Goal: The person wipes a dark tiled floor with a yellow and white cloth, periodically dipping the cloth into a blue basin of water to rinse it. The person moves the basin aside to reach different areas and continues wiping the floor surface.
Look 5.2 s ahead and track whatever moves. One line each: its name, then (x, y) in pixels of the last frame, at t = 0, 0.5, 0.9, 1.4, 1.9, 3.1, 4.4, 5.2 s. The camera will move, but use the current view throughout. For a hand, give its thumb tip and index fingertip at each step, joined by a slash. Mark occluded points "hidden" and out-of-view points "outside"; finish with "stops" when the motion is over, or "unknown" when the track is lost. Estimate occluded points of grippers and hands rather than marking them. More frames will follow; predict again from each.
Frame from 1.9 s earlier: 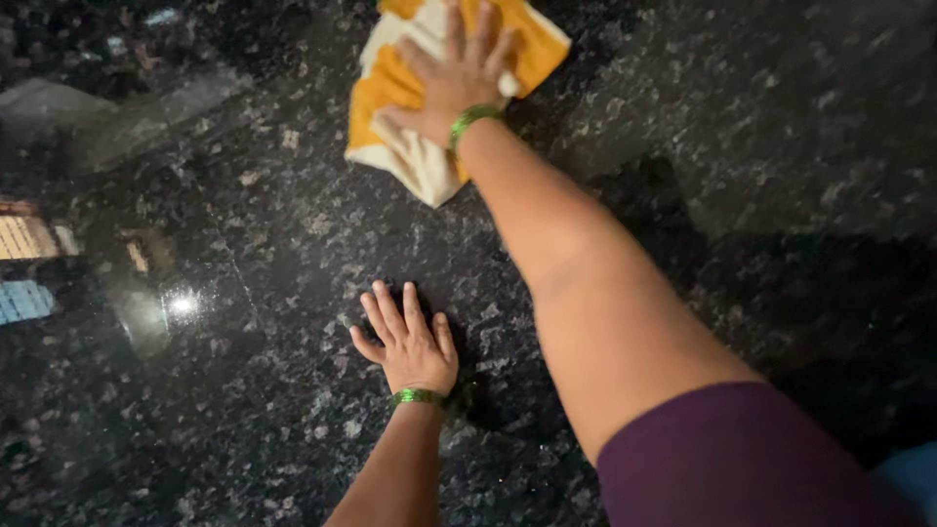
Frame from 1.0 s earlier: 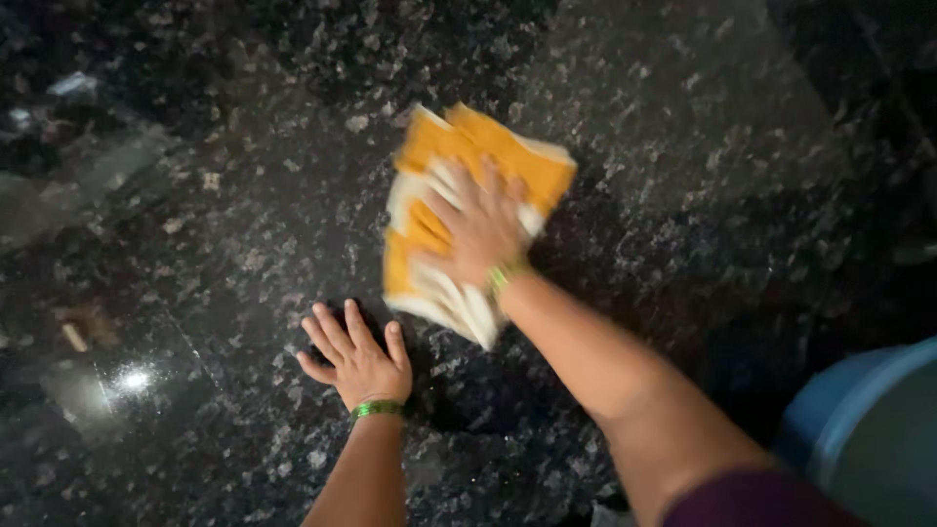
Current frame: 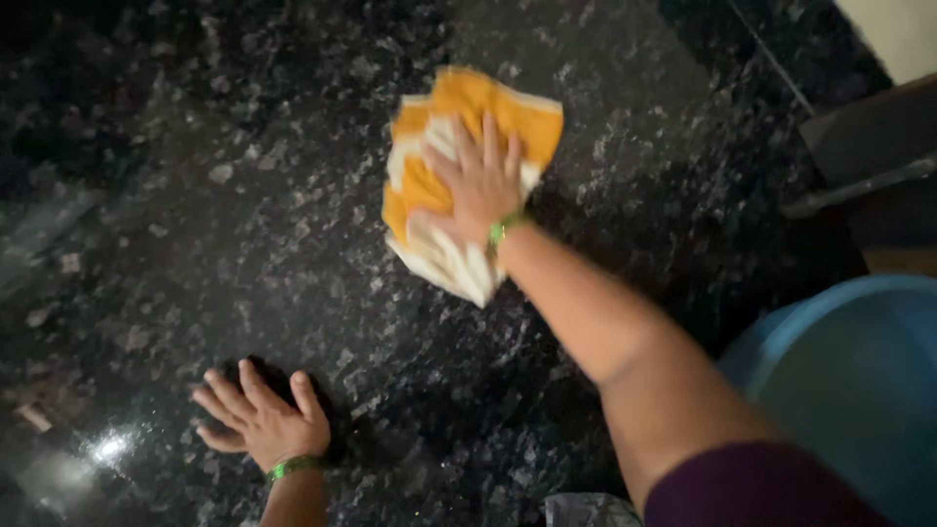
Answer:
yellow and white cloth: (466, 179) (719, 106) (705, 179) (543, 369) (484, 419) (478, 422) (477, 422) (474, 414)
blue plastic basin: (852, 403) (852, 403) (852, 403) (852, 403) (852, 403) (852, 403) outside outside
left hand: (300, 373)/(243, 364) (296, 372)/(236, 362) (299, 366)/(240, 359) (305, 366)/(245, 353) (454, 445)/(420, 397) (472, 424)/(438, 382) (475, 423)/(436, 381) (463, 415)/(435, 375)
right hand: (415, 219)/(429, 147) (672, 91)/(728, 52) (657, 165)/(722, 141) (486, 367)/(542, 324) (448, 446)/(467, 380) outside (827, 484)/(846, 453) outside

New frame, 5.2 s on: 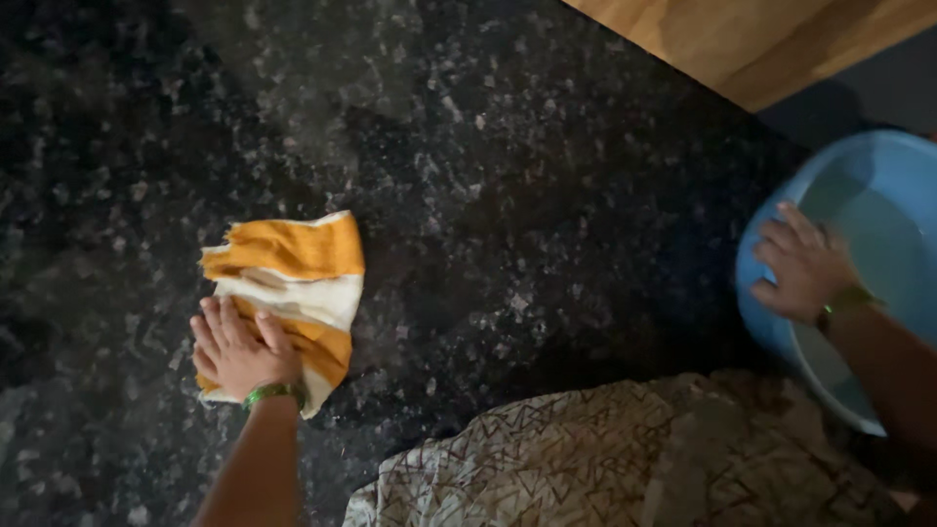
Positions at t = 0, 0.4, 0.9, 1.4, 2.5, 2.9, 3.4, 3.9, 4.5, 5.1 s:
yellow and white cloth: (286, 307) (291, 305) (248, 272) (167, 213) outside (274, 461) (263, 460) (40, 333) (426, 359) (108, 209)
blue plastic basin: (867, 278) (756, 261) hidden hidden hidden hidden hidden hidden hidden hidden
left hand: (264, 311)/(224, 294) (264, 313)/(224, 296) (229, 279)/(202, 262) (137, 220)/(96, 200) outside (294, 469)/(246, 496) (289, 456)/(236, 483) (18, 341)/outside (448, 362)/(392, 378) (113, 206)/(49, 239)
right hand: (766, 286)/(767, 254) (504, 283)/(497, 264) (245, 255)/(235, 193) (169, 213)/(138, 169) outside (302, 452)/(250, 432) (287, 468)/(234, 442) (39, 333)/(13, 306) (438, 366)/(398, 336) (116, 215)/(59, 182)

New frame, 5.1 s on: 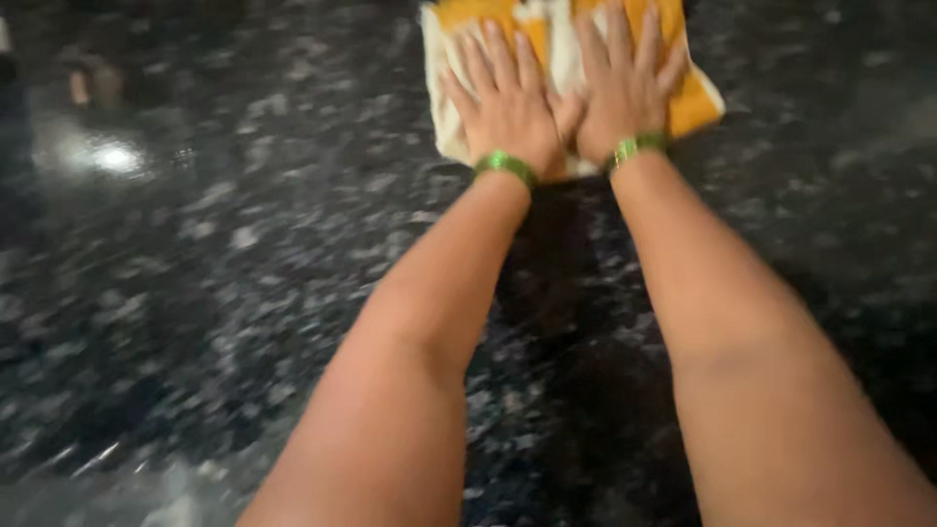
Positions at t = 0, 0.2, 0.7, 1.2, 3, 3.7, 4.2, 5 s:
yellow and white cloth: (564, 81) (586, 73) (636, 346) (639, 338) outside (868, 394) (885, 427) (709, 513)
left hand: (576, 91)/(512, 33) (607, 67)/(544, 7) (649, 389)/(604, 325) (648, 376)/(613, 312) outside (884, 443)/(862, 357) (903, 474)/(899, 394) outside/(692, 487)
right hand: (557, 88)/(581, 20) (584, 72)/(614, 10) (628, 364)/(660, 310) (633, 356)/(656, 302) unknown

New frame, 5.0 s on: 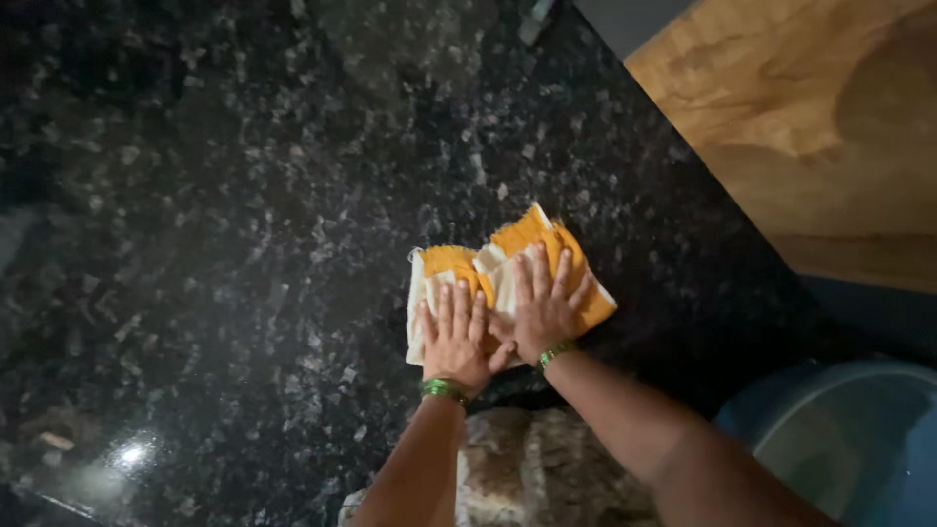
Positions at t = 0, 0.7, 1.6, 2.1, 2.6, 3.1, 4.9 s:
yellow and white cloth: (505, 290) (494, 291) (489, 288) (484, 288) (489, 296) (484, 300) (163, 486)
blue plastic basin: (846, 454) (846, 454) outside hidden hidden hidden hidden
left hand: (512, 340)/(477, 288) (496, 331)/(469, 287) (491, 326)/(459, 288) (478, 327)/(448, 287) (490, 331)/(460, 293) (490, 334)/(461, 292) (172, 511)/(125, 512)
right hand: (489, 314)/(521, 252) (585, 348)/(596, 297) (791, 492)/(813, 474) (869, 466)/(895, 446) (501, 326)/(472, 286) (505, 327)/(482, 292) outside/(116, 508)

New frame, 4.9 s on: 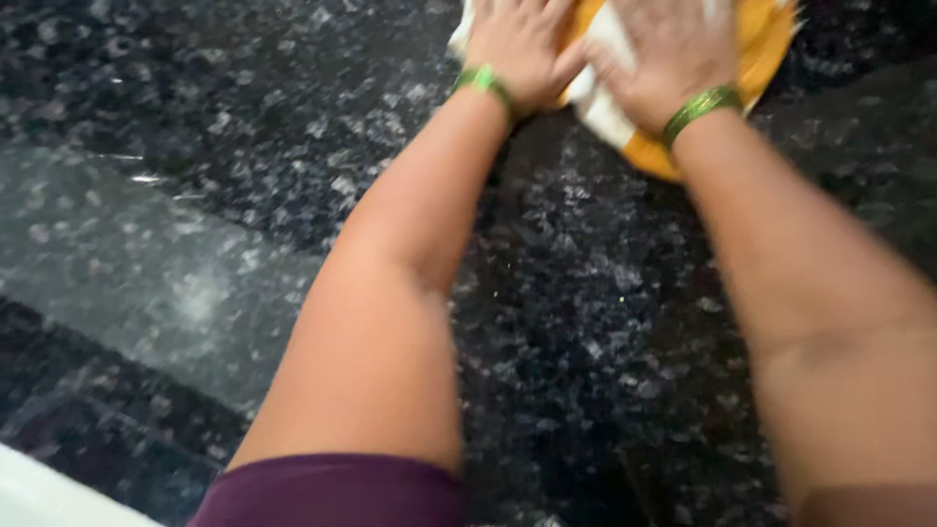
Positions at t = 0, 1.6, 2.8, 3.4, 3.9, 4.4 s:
yellow and white cloth: (622, 59) (639, 91) (704, 89) (628, 430) (654, 423) outside
left hand: (570, 74)/(552, 8) (608, 76)/(596, 31) (697, 84)/(666, 9) (612, 458)/(600, 391) (650, 455)/(641, 387) outside
right hand: (569, 77)/(597, 1) (602, 118)/(618, 40) (692, 113)/(708, 34) (615, 467)/(631, 400) (633, 455)/(660, 394) outside

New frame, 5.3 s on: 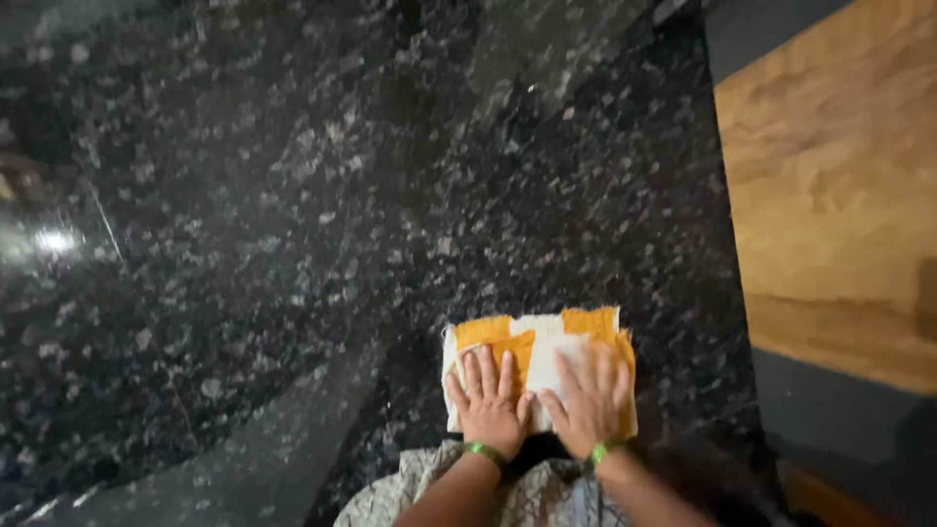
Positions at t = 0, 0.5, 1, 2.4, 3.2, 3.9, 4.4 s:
yellow and white cloth: (539, 373) (518, 116) (574, 112) (650, 165) (695, 361) (593, 430) (574, 447)
left hand: (531, 395)/(505, 353) (519, 133)/(488, 101) (572, 129)/(545, 92) (501, 353)/(478, 317) (508, 345)/(479, 301) (525, 347)/(478, 295) (561, 380)/(550, 349)
right hand: (540, 390)/(556, 346) (511, 121)/(528, 75) (565, 124)/(589, 80) (597, 154)/(655, 118) (659, 336)/(725, 330) (536, 438)/(584, 397) outside

